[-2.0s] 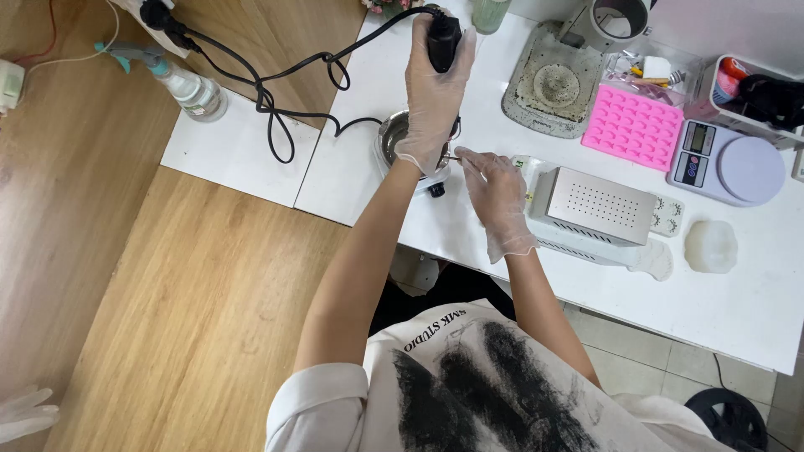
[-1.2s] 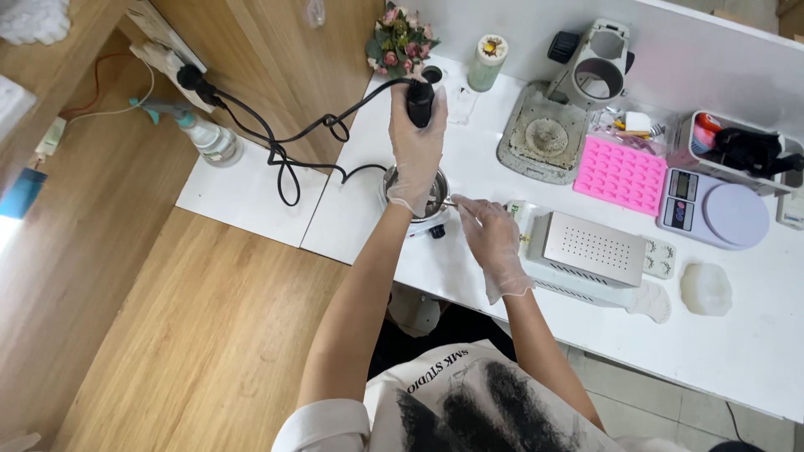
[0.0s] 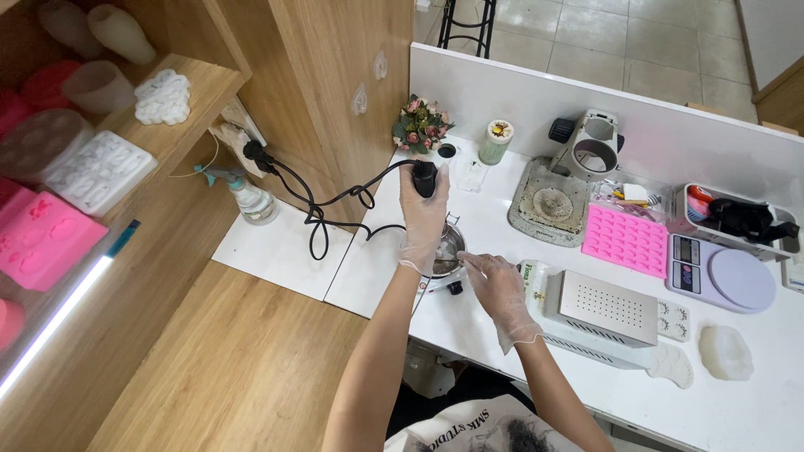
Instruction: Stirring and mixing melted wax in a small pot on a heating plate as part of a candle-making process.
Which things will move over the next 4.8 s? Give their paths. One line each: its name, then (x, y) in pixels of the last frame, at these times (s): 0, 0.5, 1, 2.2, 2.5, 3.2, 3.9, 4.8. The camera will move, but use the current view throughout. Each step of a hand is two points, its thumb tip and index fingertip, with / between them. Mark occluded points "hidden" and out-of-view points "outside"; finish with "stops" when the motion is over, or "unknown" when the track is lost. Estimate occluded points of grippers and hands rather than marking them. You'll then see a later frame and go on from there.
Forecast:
black heat gun with red nozzle: (425, 182) (413, 192) (297, 387) (303, 378) stops
small gold stirring spoon: (452, 260) (451, 258) (459, 236) (438, 257) (439, 257) (444, 251) (448, 250) (436, 250)
left hand: (445, 168)/(428, 166) (436, 186)/(417, 175) (342, 359)/(335, 339) (369, 337)/(353, 339) (408, 331)/(413, 353) outside outside (420, 322)/(406, 289)
right hand: (465, 268)/(459, 256) (468, 265)/(461, 252) (475, 232)/(468, 226) (453, 245)/(447, 249) (454, 246)/(447, 251) (461, 242)/(453, 245) (461, 236)/(457, 237) (447, 242)/(442, 248)

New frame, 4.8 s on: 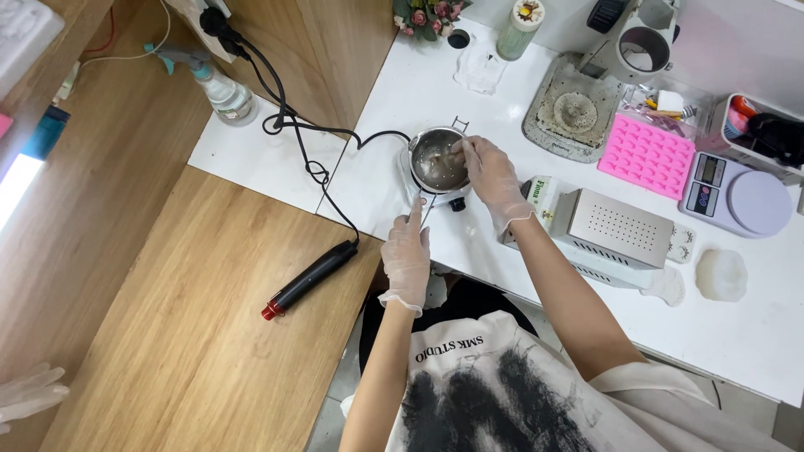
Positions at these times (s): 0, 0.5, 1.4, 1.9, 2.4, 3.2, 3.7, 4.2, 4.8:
small gold stirring spoon: (452, 153) (458, 159) (449, 155) (460, 150) (456, 162) (464, 168) (468, 161) (459, 152) (459, 163)
right hand: (466, 143)/(459, 151) (474, 140)/(466, 150) (455, 137)/(453, 146) (467, 138)/(467, 147) (463, 144)/(465, 153) (471, 149)/(472, 155) (475, 143)/(476, 152) (465, 139)/(463, 148) (480, 143)/(470, 153)

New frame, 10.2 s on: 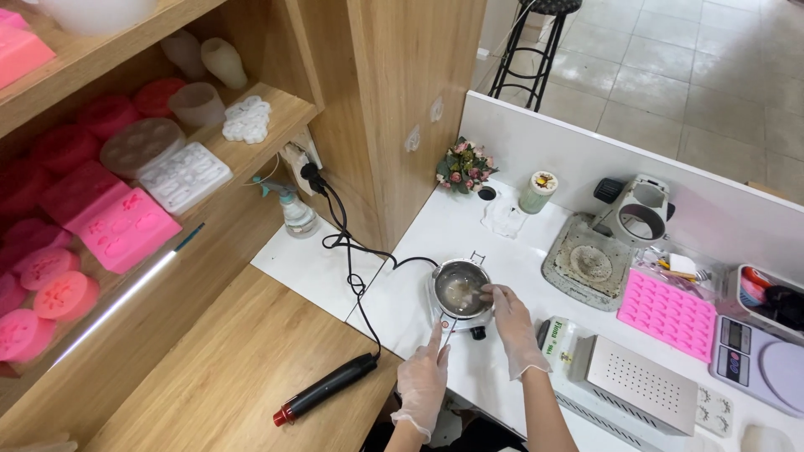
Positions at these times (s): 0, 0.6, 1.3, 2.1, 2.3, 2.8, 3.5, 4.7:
right hand: (498, 289)/(486, 290) (492, 296)/(484, 297) (499, 296)/(493, 300) (493, 299)/(480, 299) (501, 296)/(492, 294) (495, 301)/(489, 297) (496, 304)/(483, 308) (497, 306)/(482, 309)

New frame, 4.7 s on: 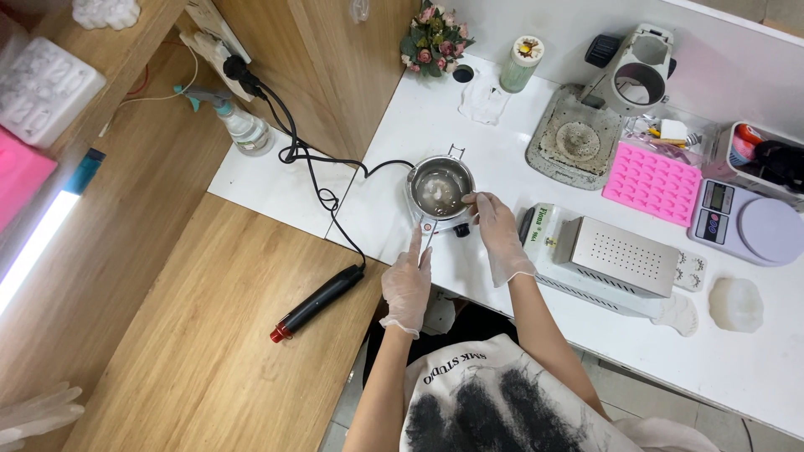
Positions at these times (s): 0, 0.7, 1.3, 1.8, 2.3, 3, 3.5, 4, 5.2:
small gold stirring spoon: (457, 200) (456, 193) (457, 189) (460, 187) (453, 188) (462, 185) (462, 183) (458, 177) (464, 175)
right hand: (481, 196)/(465, 201) (479, 194)/(463, 195) (479, 187)/(464, 184) (486, 185)/(471, 189) (479, 180)/(461, 187) (488, 179)/(473, 180) (488, 179)/(470, 183) (484, 179)/(467, 177) (487, 179)/(476, 176)

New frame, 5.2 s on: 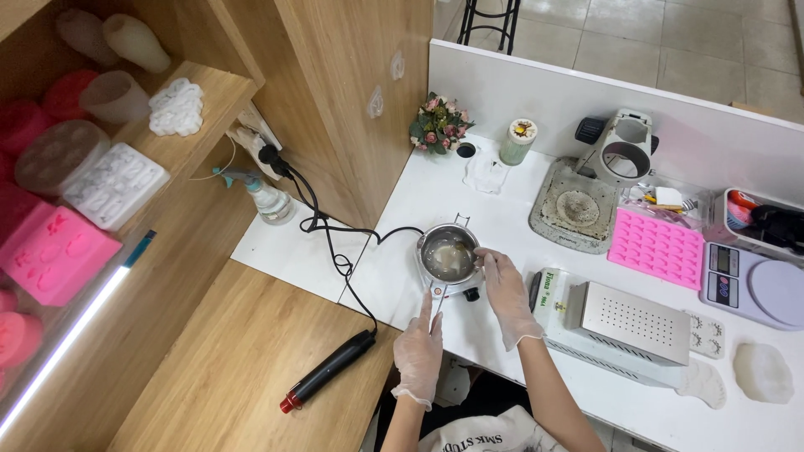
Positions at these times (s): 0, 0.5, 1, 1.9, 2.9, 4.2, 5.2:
small gold stirring spoon: (467, 252) (463, 269) (466, 266) (462, 272) stops
right hand: (489, 256)/(479, 253) (484, 264)/(471, 267) (486, 261)/(473, 257) (483, 268)/(469, 273) (483, 261)/(469, 264) stops

